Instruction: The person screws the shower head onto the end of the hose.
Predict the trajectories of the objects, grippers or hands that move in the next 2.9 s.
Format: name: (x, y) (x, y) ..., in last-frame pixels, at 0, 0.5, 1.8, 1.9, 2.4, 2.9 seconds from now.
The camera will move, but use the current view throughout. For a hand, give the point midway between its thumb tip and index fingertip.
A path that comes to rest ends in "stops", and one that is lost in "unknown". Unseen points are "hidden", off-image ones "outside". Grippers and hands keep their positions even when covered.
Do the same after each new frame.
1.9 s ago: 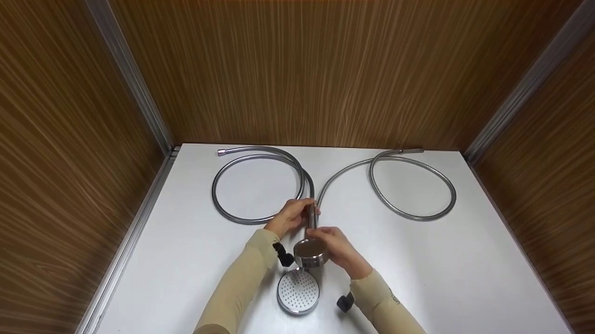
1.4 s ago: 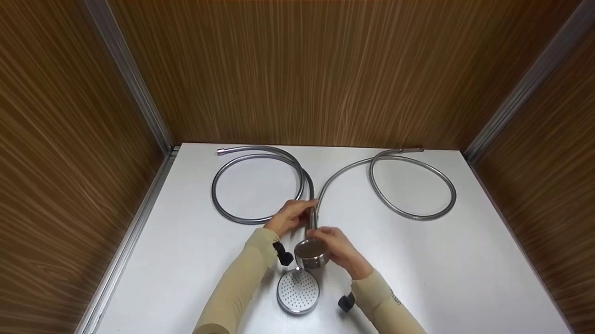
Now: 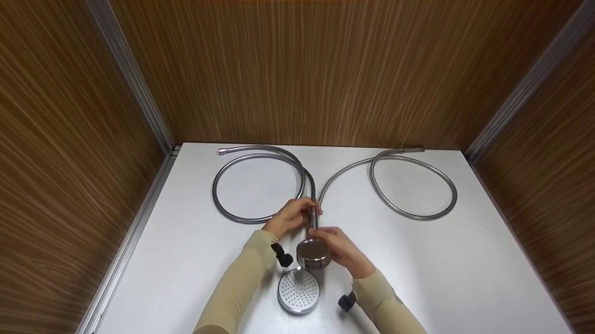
small chrome shower head: (313, 249) (311, 250) (298, 258) (299, 259) stops
large white-faced shower head with silver hose: (298, 290) (298, 290) (298, 290) (302, 291) (312, 291) (320, 291)
left hand: (323, 202) (322, 206) (315, 211) stops
right hand: (313, 233) (312, 234) (307, 243) (307, 244) (311, 244) (314, 243)

